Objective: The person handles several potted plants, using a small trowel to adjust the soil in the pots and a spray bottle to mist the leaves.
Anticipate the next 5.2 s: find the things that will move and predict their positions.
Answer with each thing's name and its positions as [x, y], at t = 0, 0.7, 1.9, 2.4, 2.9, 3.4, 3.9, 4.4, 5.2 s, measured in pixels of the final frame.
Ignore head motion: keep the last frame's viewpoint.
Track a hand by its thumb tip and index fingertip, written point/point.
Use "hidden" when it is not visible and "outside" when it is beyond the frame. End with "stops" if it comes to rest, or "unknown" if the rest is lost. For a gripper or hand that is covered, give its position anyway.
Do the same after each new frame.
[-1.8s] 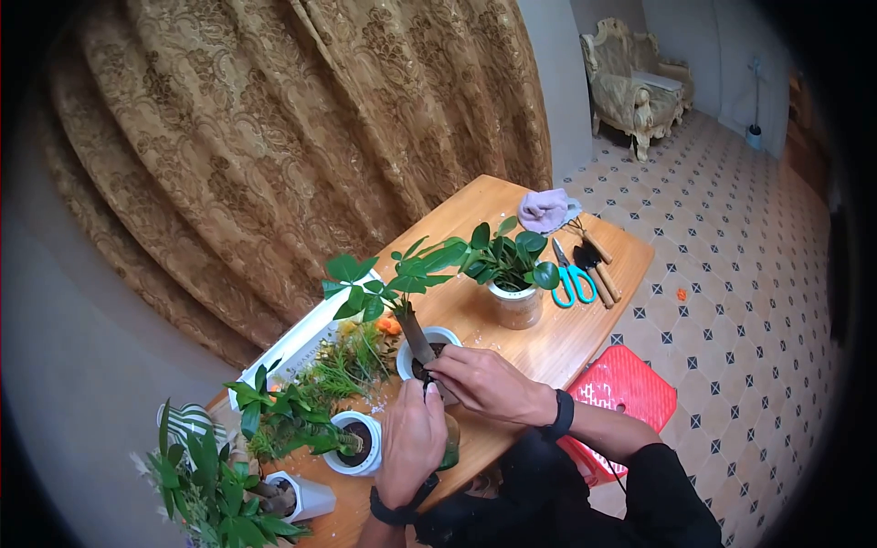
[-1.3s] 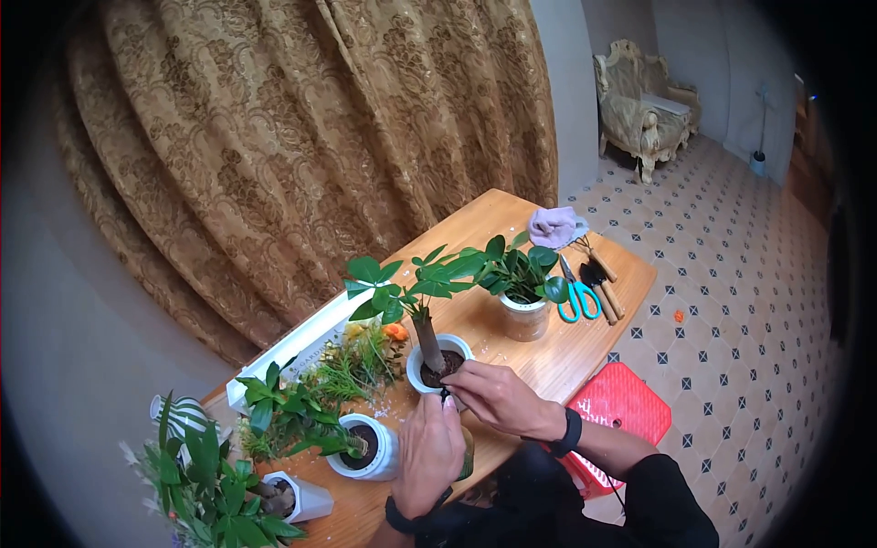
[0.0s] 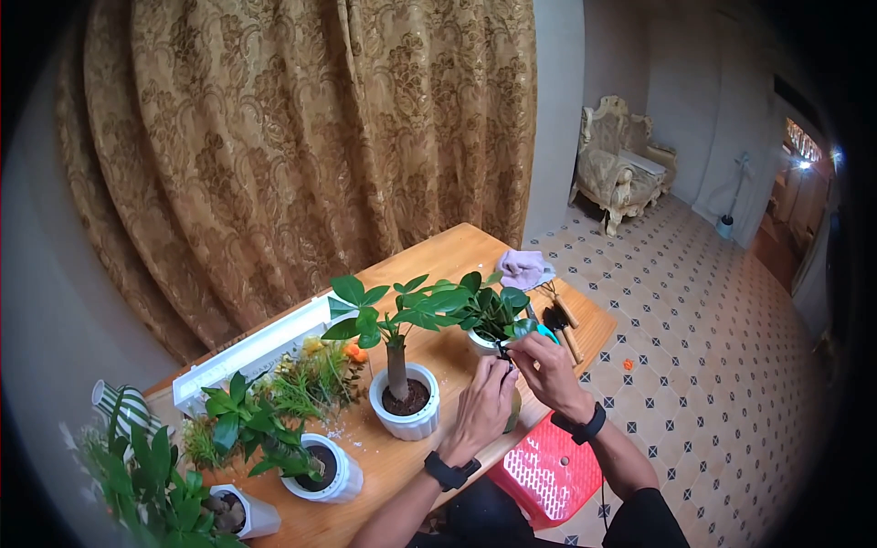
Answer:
green glass spray bottle with black pump: [511, 397] [497, 366] [342, 499] [347, 504] outside outside [270, 545] [270, 542] outside
left hand: [512, 375]/[510, 370] [507, 380]/[503, 373] [358, 516]/[350, 509] [365, 522]/[357, 510] outside outside outside outside outside
right hand: [516, 356]/[514, 351] [506, 358]/[506, 353] [357, 489]/[344, 482] [362, 496]/[347, 487] [301, 542]/[279, 534] [275, 536]/[257, 529] [273, 520]/[259, 522] [278, 517]/[261, 521] [267, 531]/[259, 530]

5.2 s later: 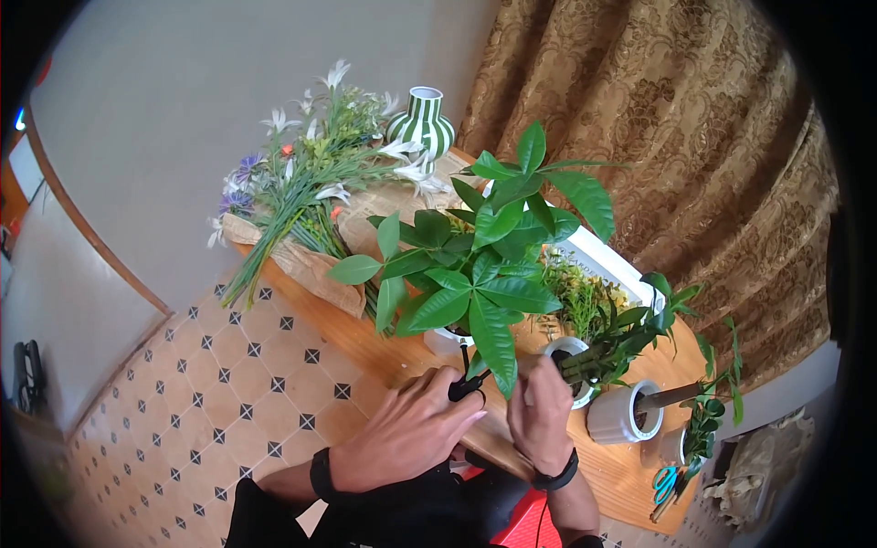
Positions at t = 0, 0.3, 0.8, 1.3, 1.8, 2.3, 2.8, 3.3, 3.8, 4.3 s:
green glass spray bottle with black pump: [463, 390] [462, 391] [475, 396] [494, 392] [525, 422] [583, 479] [652, 528] [698, 519] [688, 513] [686, 512]
left hand: [473, 423]/[471, 406] [473, 421]/[475, 404] [495, 423]/[494, 407] [512, 418]/[510, 407] [526, 448]/[534, 435] [579, 494]/[597, 487] [622, 519]/[637, 504] [590, 487]/[584, 471] [595, 484]/[587, 472] [587, 485]/[584, 472]
right hand: [507, 377]/[513, 372] [496, 395]/[501, 389] [508, 392]/[517, 384] [525, 408]/[531, 388] [555, 434]/[568, 415] [592, 500]/[605, 486] [662, 543]/[652, 544] [710, 529]/[698, 532] [700, 523]/[688, 526] [694, 535]/[690, 534]

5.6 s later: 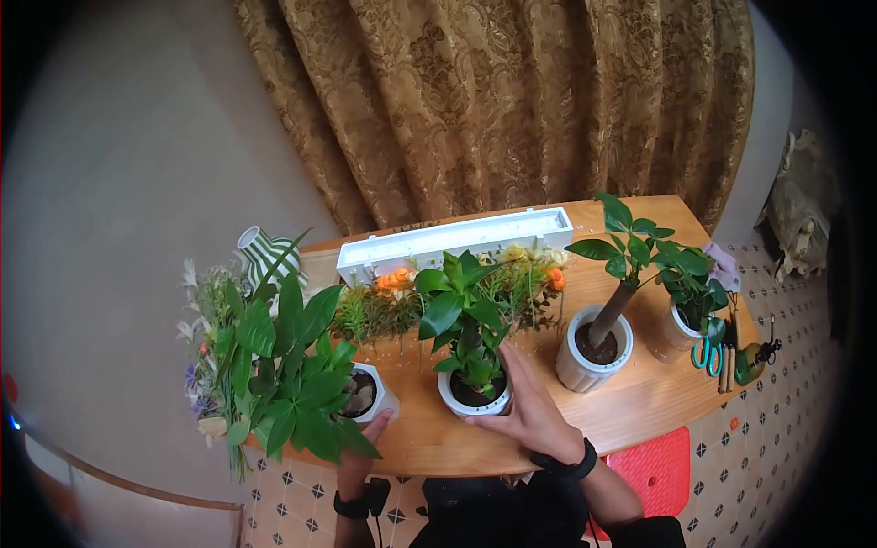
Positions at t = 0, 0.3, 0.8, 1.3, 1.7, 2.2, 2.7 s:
left hand: [379, 420]/[383, 403] [388, 420]/[353, 394] [373, 424]/[369, 407] [369, 447]/[328, 435] [450, 443]/[422, 412] [456, 441]/[417, 402] [458, 441]/[417, 402]
right hand: [472, 423]/[504, 338] [471, 421]/[502, 340] [473, 425]/[502, 343] [625, 413]/[654, 366] [677, 372]/[700, 350] [671, 335]/[690, 310] [672, 333]/[701, 300]

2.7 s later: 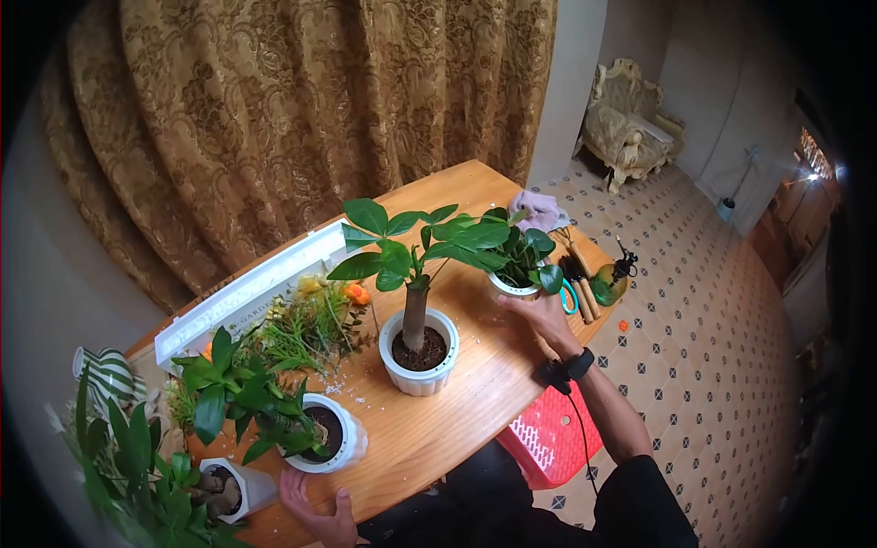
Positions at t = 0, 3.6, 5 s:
small round-leaved plant in clear and white pot: [518, 274] hidden [494, 150]
thick-trunked money tree in white ribbed pot: [415, 340] [415, 340] [441, 261]

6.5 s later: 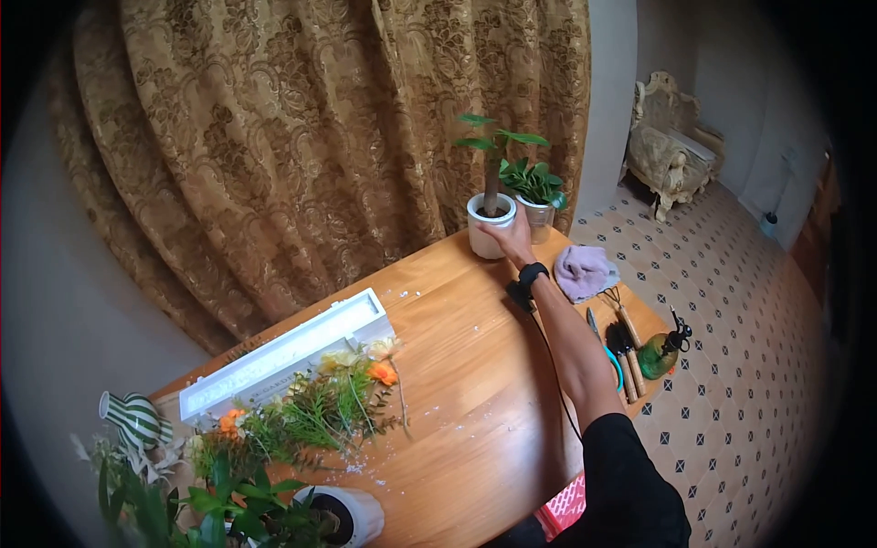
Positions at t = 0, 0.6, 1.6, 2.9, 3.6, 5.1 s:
glossy leafy plant in round white pot: [325, 519] [325, 519] [325, 519] [319, 516] [456, 270] [464, 237]
left hand: outside/[307, 543] outside/[308, 539] outside/[312, 543] outside/[314, 533] outside/[315, 530] outside/[320, 529]
right hand: [477, 225]/[502, 198] [483, 229]/[508, 202] [498, 231]/[518, 210] outside/[330, 485] [441, 300]/[472, 250] [456, 256]/[484, 230]

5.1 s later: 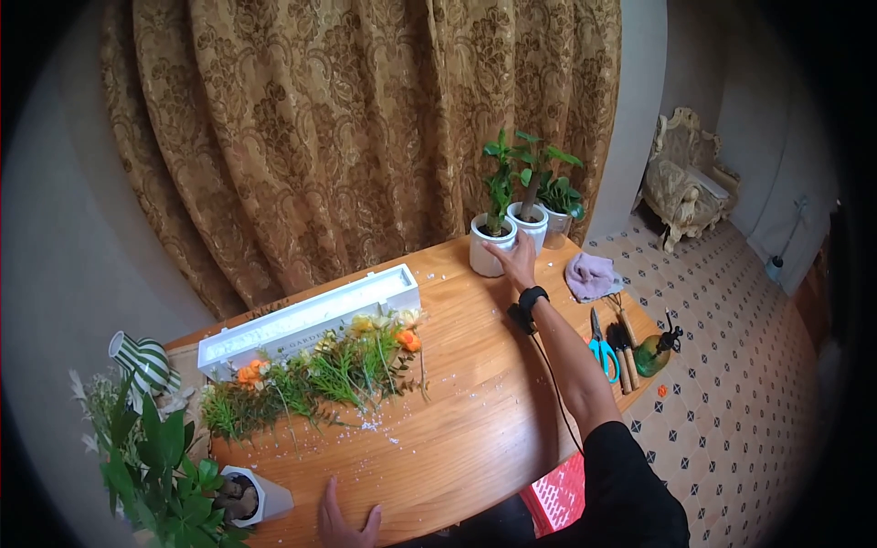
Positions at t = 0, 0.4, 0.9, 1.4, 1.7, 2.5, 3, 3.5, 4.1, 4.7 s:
bushy money tree in white hexagonal pot: [230, 495] [230, 495] [230, 495] [230, 495] [239, 498] [241, 489] [405, 322] [485, 267] [464, 249] [451, 245]
left hand: [376, 508]/[331, 480] [375, 510]/[330, 482] [370, 517]/[328, 493] [380, 521]/[354, 504] stops
right hand: [484, 245]/[509, 227] [485, 243]/[508, 225] [479, 286]/[488, 278] [281, 535]/[255, 467] [254, 527]/[238, 458] [257, 523]/[244, 454] [402, 364]/[424, 291] [472, 289]/[503, 252] [450, 266]/[480, 238] [438, 263]/[466, 235]

